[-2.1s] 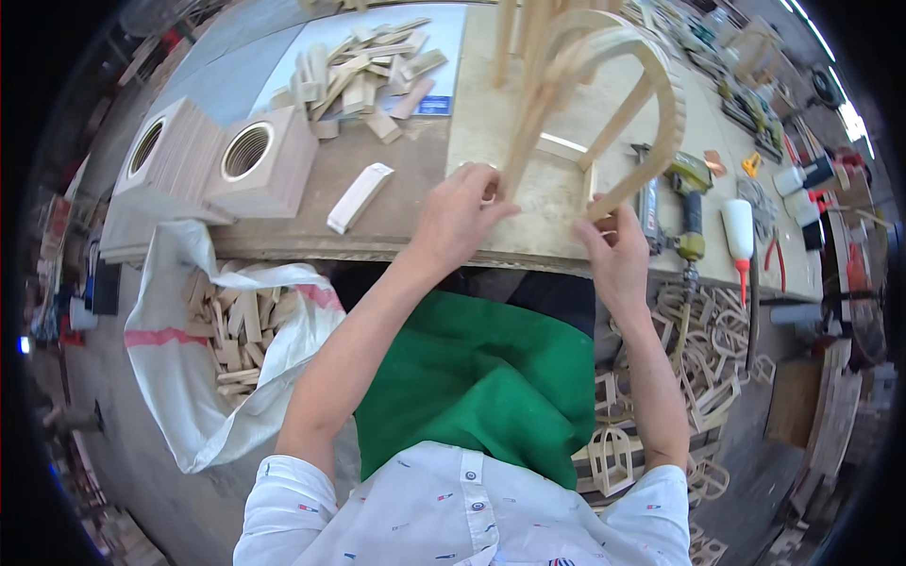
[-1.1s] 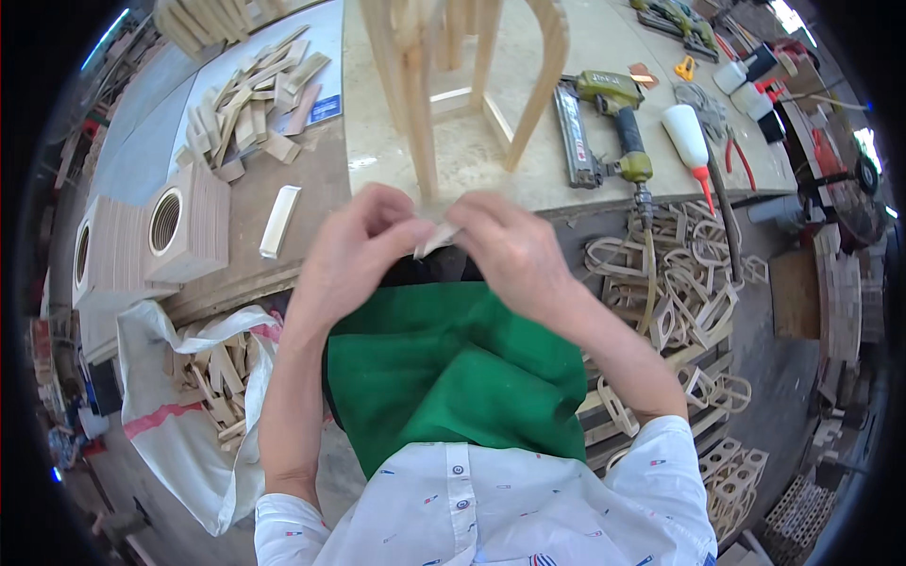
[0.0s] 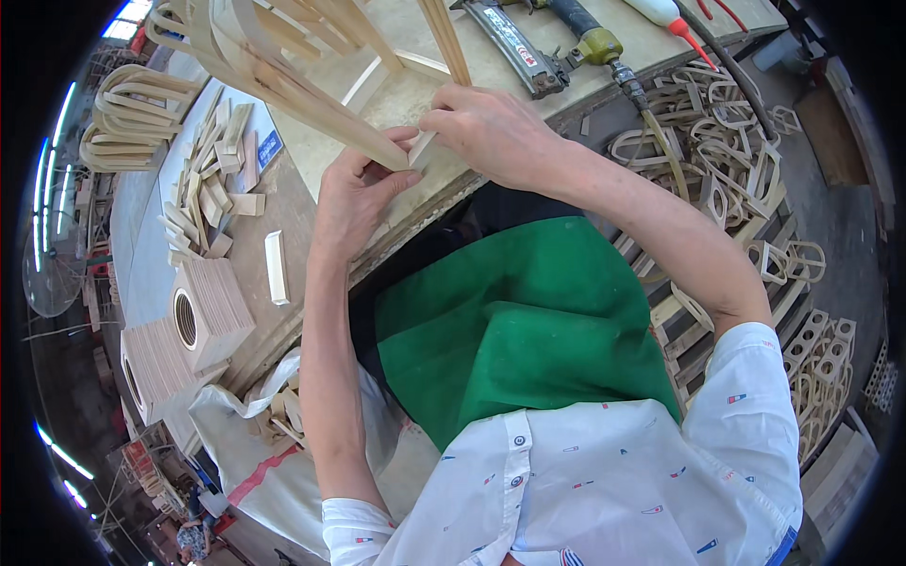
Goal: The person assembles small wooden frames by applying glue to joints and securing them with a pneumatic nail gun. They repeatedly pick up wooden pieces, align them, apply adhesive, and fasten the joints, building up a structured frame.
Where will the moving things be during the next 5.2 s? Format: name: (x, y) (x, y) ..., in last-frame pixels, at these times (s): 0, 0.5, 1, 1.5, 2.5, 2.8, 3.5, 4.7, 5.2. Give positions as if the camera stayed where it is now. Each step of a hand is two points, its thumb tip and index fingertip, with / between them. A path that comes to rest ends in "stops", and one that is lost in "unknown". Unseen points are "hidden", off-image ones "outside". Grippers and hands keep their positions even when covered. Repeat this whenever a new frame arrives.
arched wooden frame: (340, 64) (340, 68) (335, 53) (343, 68) (343, 81) (336, 71) (343, 78) (327, 44) (336, 49)
short wooden slat: (425, 143) (426, 145) (445, 127) (446, 126) (442, 124) (443, 123) (443, 124) (433, 126) (433, 128)
green pneumatic nail gun: (545, 21) (545, 21) (546, 15) (583, 78) (510, 220) (514, 218) (512, 219) (559, 169) (547, 160)
left hand: (418, 175)/(410, 139) (417, 175)/(416, 146) (416, 179)/(417, 151) (415, 176)/(415, 152) (415, 172)/(415, 138) (415, 175)/(414, 142) (412, 176)/(420, 127) (441, 111)/(438, 69) (448, 114)/(446, 71)
right hand: (444, 137)/(437, 125) (443, 141)/(436, 125) outside (583, 55)/(574, 65) (523, 218)/(507, 208) (527, 217)/(511, 208) (522, 217)/(508, 210) (577, 155)/(556, 148) (565, 148)/(545, 141)

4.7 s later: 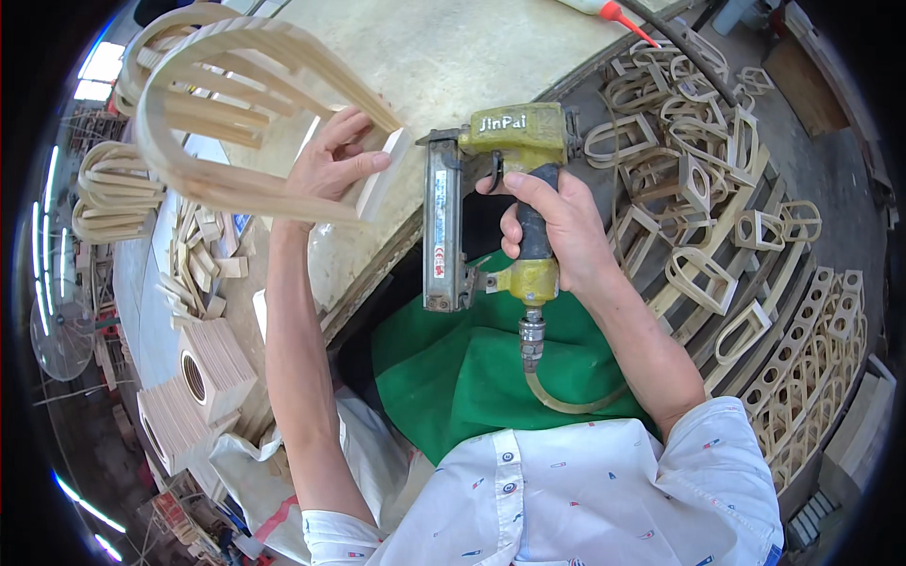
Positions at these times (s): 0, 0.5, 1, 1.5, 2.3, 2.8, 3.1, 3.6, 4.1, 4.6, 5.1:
arched wooden frame: (262, 120) (267, 126) (261, 134) (268, 125) (290, 134) (291, 137) (289, 139) (283, 135) (275, 134) (289, 116) (268, 119)
short wooden slat: (379, 173) (378, 176) (383, 176) (387, 172) (387, 170) (384, 170) (384, 169) (385, 169) (386, 168) (396, 162) (381, 165)
green pneumatic nail gun: (507, 191) (495, 181) (501, 185) (498, 158) (494, 169) (490, 174) (491, 174) (487, 176) (489, 151) (492, 18) (478, 28)
left hand: (383, 157)/(378, 113) (390, 159)/(385, 115) (390, 158)/(385, 119) (396, 155)/(391, 114) (398, 151)/(389, 106) (398, 151)/(389, 108) (398, 152)/(390, 107) (395, 151)/(388, 109) (395, 149)/(391, 108) (307, 209)/(289, 199) (302, 193)/(290, 193)
right hand: (514, 177)/(496, 172) (499, 173)/(482, 169) (506, 172)/(491, 169) (508, 144)/(498, 142) (522, 183)/(476, 151) (515, 186)/(470, 152) (515, 186)/(469, 154) (511, 186)/(470, 158) (507, 151)/(478, 118) outside/(499, 7) (493, 26)/(497, 2)

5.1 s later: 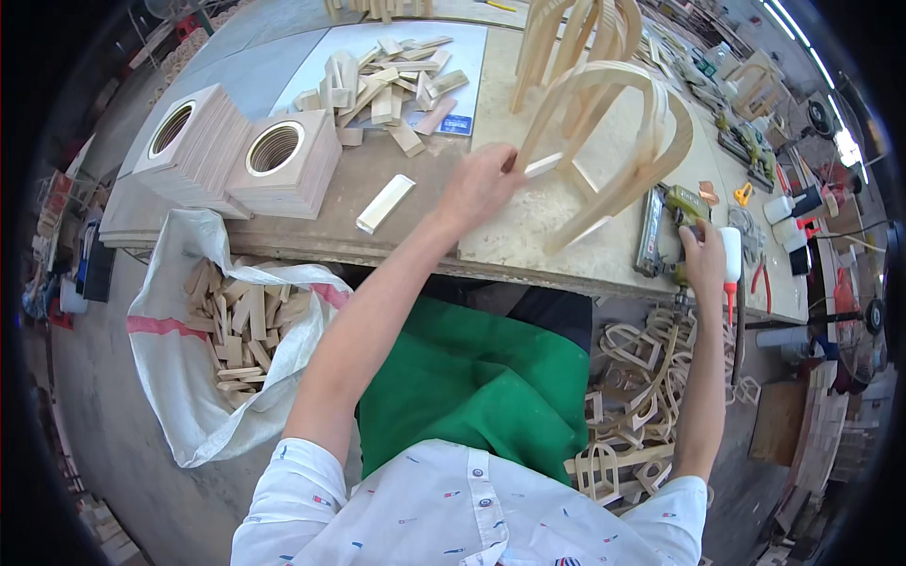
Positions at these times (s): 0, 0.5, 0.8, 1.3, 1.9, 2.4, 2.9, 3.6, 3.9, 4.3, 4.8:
arched wooden frame: (606, 149) (593, 149) (601, 157) (601, 157) (588, 148) (589, 147) (587, 152) (578, 158) (583, 149) (574, 155) (581, 161)
short wooden slat: (585, 232) (592, 212) (598, 205) (598, 205) (607, 198) stops
short wooden slat: (385, 202) (385, 202) (395, 190) (512, 304) (567, 238) (563, 236) (563, 238) (575, 239) stops
green pneumatic nail gun: (677, 226) (679, 237) (679, 237) (679, 237) (679, 237) (679, 237) (679, 237) (679, 237) (669, 226) (677, 283) (576, 328)
left hand: (526, 179)/(517, 167) (438, 208)/(429, 188) (390, 208)/(381, 190) (525, 292)/(522, 275) (529, 241)/(543, 223) (535, 250)/(553, 229) (536, 252)/(562, 232) (534, 251)/(553, 237) (538, 249)/(550, 236) (533, 246)/(543, 233) (540, 248)/(555, 234)
right hand: (683, 235)/(696, 225) (604, 239)/(607, 228) (623, 237)/(624, 222) (548, 300)/(550, 280) (584, 246)/(586, 238) (573, 241)/(577, 233) (571, 243)/(576, 232) (656, 239)/(663, 229) (683, 230)/(690, 235) (686, 282)/(677, 286) (601, 332)/(586, 317)

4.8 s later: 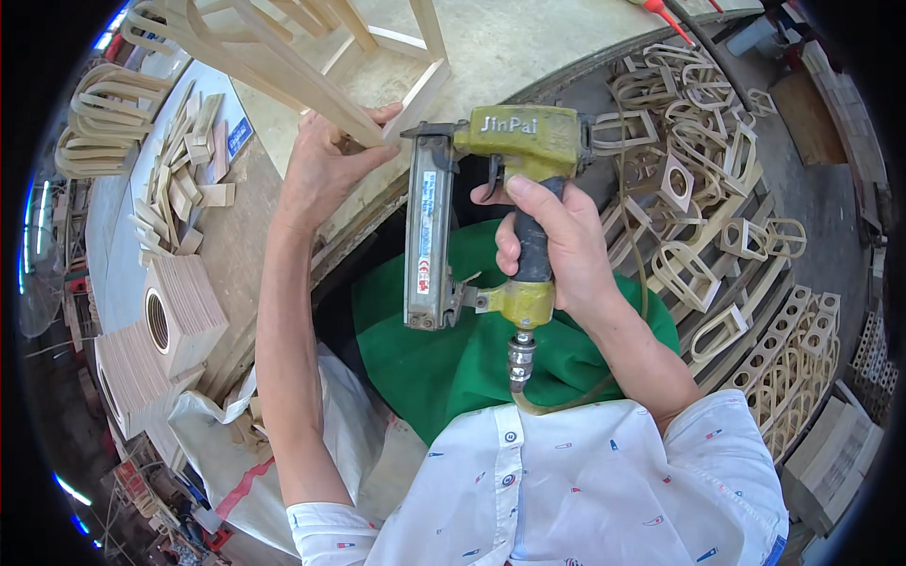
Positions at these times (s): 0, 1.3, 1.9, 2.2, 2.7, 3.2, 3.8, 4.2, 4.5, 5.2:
arched wooden frame: (319, 50) (319, 52) (346, 33) (299, 37) (295, 32) (314, 43) (332, 41) (332, 44) (330, 47) (324, 51)
green pneumatic nail gun: (503, 191) (492, 197) (492, 199) (484, 191) (509, 167) (623, 77) (531, 119) (525, 131) (523, 129) (518, 135)
left hand: (392, 152)/(392, 124) (387, 157)/(393, 120) (381, 150)/(399, 107) (385, 95)/(392, 47) (418, 102)/(429, 58) (422, 98)/(435, 58) (428, 95)/(435, 56) stops
right hand: (520, 179)/(498, 172) (504, 182)/(485, 184) (512, 177)/(489, 182) (498, 180)/(479, 182) (523, 156)/(500, 151) (616, 93)/(597, 68) (558, 140)/(519, 94) (547, 144)/(513, 99) (544, 143)/(511, 98) (540, 150)/(508, 106)

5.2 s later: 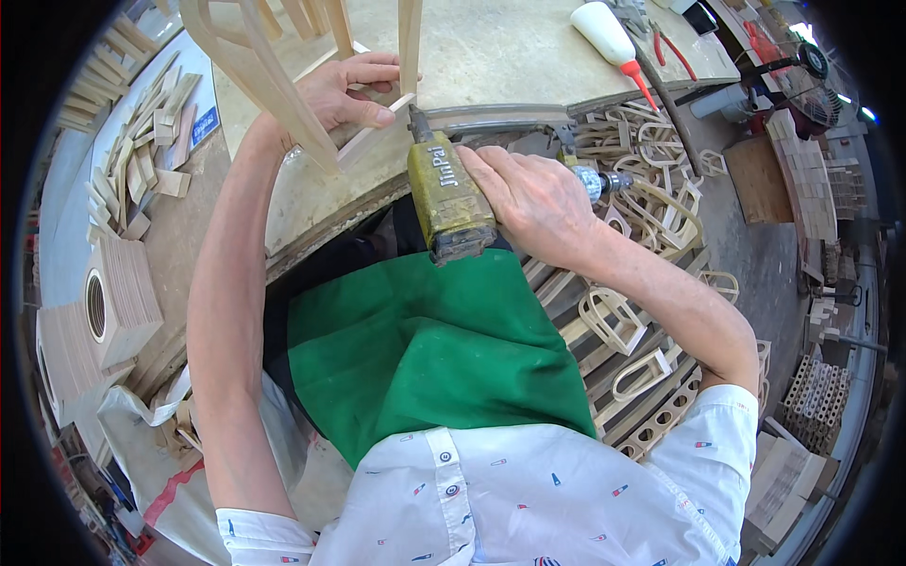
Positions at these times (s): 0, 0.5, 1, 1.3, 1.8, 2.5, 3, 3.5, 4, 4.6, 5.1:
arched wooden frame: (311, 54) (315, 49) (309, 45) (294, 37) (317, 35) outside (276, 24) (266, 38) (318, 34) (360, 29) (371, 46)
green pneumatic nail gun: (474, 177) (473, 176) (470, 176) (523, 53) (510, 36) (499, 29) stops
left hand: (392, 121)/(412, 76) (389, 120)/(411, 74) (389, 119)/(409, 75) (379, 109)/(393, 71) (237, 116)/(232, 98) (296, 46)/(286, 36) (213, 130)/(199, 107) (175, 157)/(173, 124) (219, 136)/(220, 106) (216, 111)/(230, 82) (223, 114)/(237, 87)
right hand: (492, 193)/(471, 147) (488, 193)/(468, 149) (489, 190)/(471, 147) (537, 85)/(545, 61) (518, 9)/(514, 27) outside (382, 110)/(379, 73) (579, 47)/(593, 38) unknown

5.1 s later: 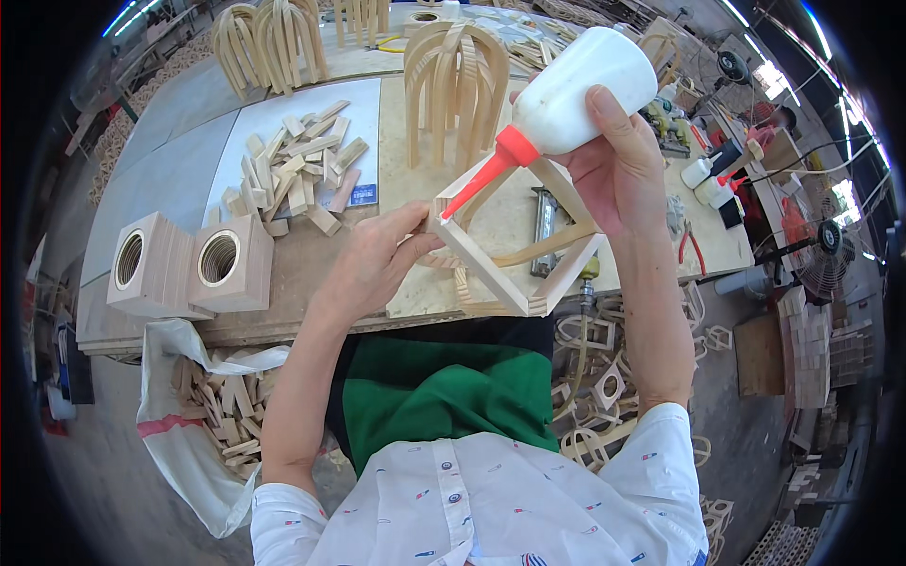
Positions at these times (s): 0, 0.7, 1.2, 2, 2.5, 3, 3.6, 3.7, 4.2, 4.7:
arched wooden frame: (510, 238) (512, 238) (511, 235) (508, 232) (497, 221) (487, 218) (493, 223) (493, 220) (485, 213) (486, 213)
white glue bottle with red nozzle: (578, 99) (584, 90) (621, 88) (664, 127) (685, 149) (683, 170) (688, 153) (696, 153) (677, 185) (680, 192)
left hand: (428, 237)/(437, 223) (432, 240)/(441, 223) (432, 243)/(441, 224) (438, 242)/(445, 222) (425, 230)/(433, 213) (420, 227)/(427, 212) (424, 231)/(431, 217) (424, 229)/(431, 216) (427, 226)/(427, 205) (428, 226)/(428, 207)
right hand: (603, 87)/(561, 71) (600, 83)/(569, 62) (635, 79)/(612, 66) unknown

